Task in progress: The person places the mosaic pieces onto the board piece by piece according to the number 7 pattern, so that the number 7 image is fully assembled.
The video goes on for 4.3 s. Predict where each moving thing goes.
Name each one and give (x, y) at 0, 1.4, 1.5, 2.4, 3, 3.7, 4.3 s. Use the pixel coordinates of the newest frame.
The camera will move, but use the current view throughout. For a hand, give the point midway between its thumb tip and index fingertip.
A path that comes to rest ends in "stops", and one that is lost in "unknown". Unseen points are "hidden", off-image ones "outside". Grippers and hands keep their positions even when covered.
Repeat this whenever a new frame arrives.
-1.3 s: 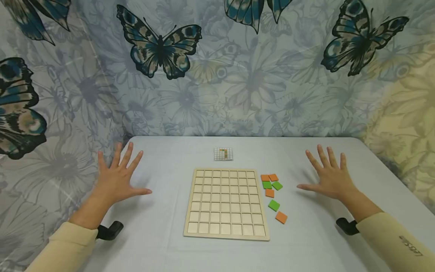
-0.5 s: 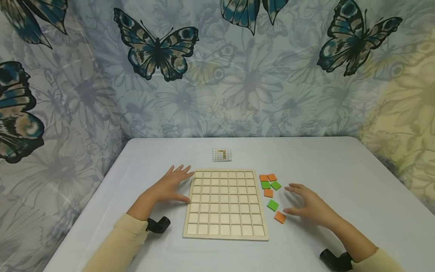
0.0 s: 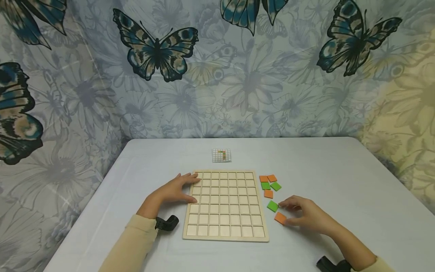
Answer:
orange square mosaic tile: (281, 218) (281, 220) (281, 221) (280, 217) (260, 199) (234, 184) (215, 178)
right hand: (287, 215) (288, 222) (288, 222) (286, 220) (266, 201) (240, 186) (221, 179)

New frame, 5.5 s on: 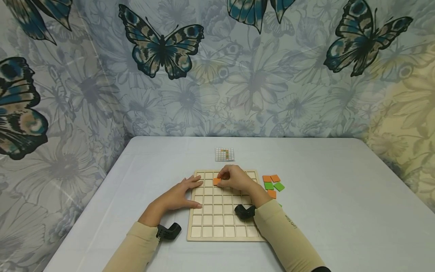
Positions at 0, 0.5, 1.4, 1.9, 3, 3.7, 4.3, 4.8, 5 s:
green square mosaic tile: (276, 207) (276, 207) (276, 207) (276, 207) (276, 207) (276, 206) (277, 204) (273, 200) (269, 198)
right hand: (222, 182) (227, 181) (252, 186) (268, 193) (284, 210) (285, 210) (285, 209) (280, 203) (277, 201)

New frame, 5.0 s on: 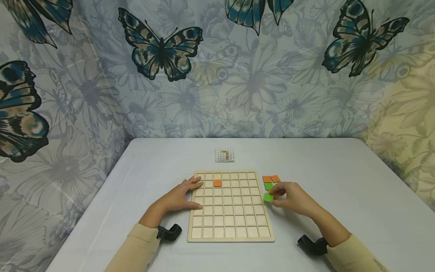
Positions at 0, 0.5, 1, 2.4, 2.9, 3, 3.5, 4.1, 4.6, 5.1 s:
green square mosaic tile: (268, 198) (255, 192) (237, 183) (226, 182) stops
right hand: (277, 201) (263, 194) (245, 185) (233, 184) (234, 184) (234, 183) (243, 182) (257, 189) (265, 195) (277, 196)

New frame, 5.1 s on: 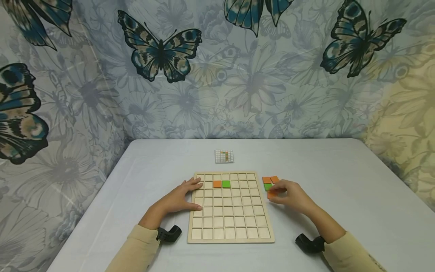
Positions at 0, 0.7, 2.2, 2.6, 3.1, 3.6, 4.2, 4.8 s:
orange square mosaic tile: (271, 196) (271, 196) (249, 184) (243, 182) (237, 180) (234, 182) stops
right hand: (276, 196) (279, 198) (257, 185) (250, 183) (243, 181) stops

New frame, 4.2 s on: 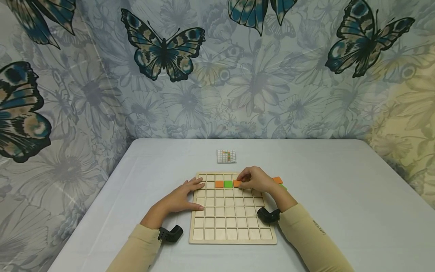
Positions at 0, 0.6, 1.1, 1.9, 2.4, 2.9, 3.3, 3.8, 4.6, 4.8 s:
green square mosaic tile: (281, 189) (281, 189) (281, 189) (281, 189) (281, 189) (281, 189) (282, 188) (278, 187) (262, 187) (255, 187)
right hand: (244, 184) (245, 183) (261, 182) (280, 184) (287, 188) (289, 191) (291, 192) (287, 190) (270, 189) (264, 189)

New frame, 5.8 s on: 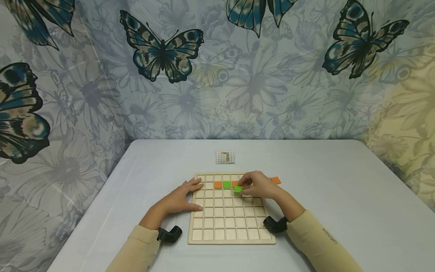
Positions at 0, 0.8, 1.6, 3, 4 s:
right hand: (246, 191) (244, 193) (247, 190) (278, 178) (282, 181)

